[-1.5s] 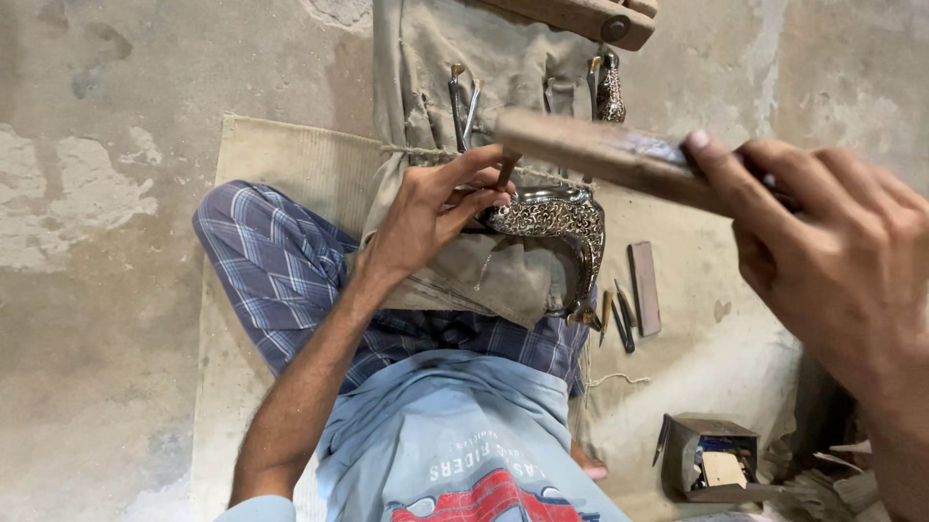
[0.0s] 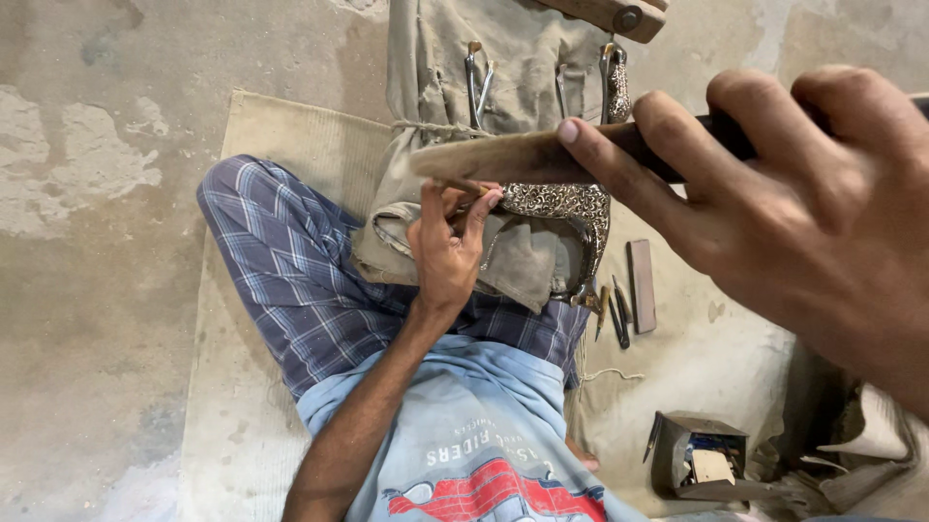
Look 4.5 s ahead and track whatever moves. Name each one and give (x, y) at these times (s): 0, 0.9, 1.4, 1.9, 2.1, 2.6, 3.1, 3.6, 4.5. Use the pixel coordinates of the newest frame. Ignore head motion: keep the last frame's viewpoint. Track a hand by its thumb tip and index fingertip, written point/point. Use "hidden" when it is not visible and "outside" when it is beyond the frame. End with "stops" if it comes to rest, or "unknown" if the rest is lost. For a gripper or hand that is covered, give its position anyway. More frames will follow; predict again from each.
flat wooden striking stick: (668, 151) (652, 172) (690, 182) (725, 204) (760, 233) (606, 327) (607, 293) (722, 247) (801, 252)
small brown chisel: (467, 190) (460, 222) (459, 231) (454, 238) (427, 214) (309, 260) (478, 245) (540, 184) (516, 211)
left hand: (490, 200)/(473, 187) (486, 213)/(466, 196) (486, 219)/(466, 195) (475, 219)/(458, 189) (461, 210)/(425, 200) (352, 260)/(324, 248) (494, 237)/(471, 209) (561, 208)/(536, 158) (543, 198)/(531, 174)
right hand: (668, 169)/(574, 120) (678, 189)/(595, 153) (673, 216)/(602, 174) (693, 218)/(624, 192) (796, 228)/(828, 181) (587, 328)/(605, 308) (596, 290)/(610, 279) (694, 290)/(744, 249) (789, 237)/(779, 220)

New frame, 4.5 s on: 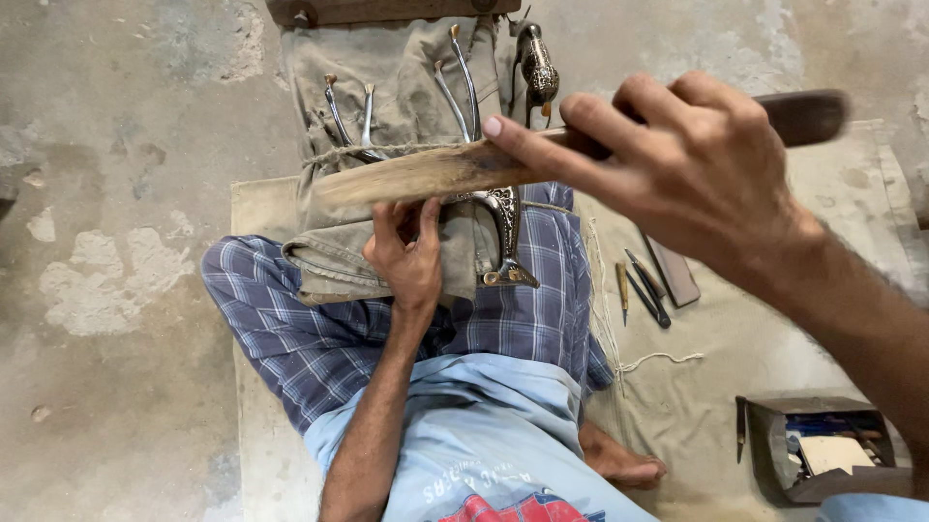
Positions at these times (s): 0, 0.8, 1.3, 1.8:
flat wooden striking stick: (581, 151) (611, 138) (589, 143) (544, 150)
right hand: (581, 142)/(507, 133) (589, 133)/(514, 114) (579, 125)/(511, 109) (578, 135)/(525, 105)

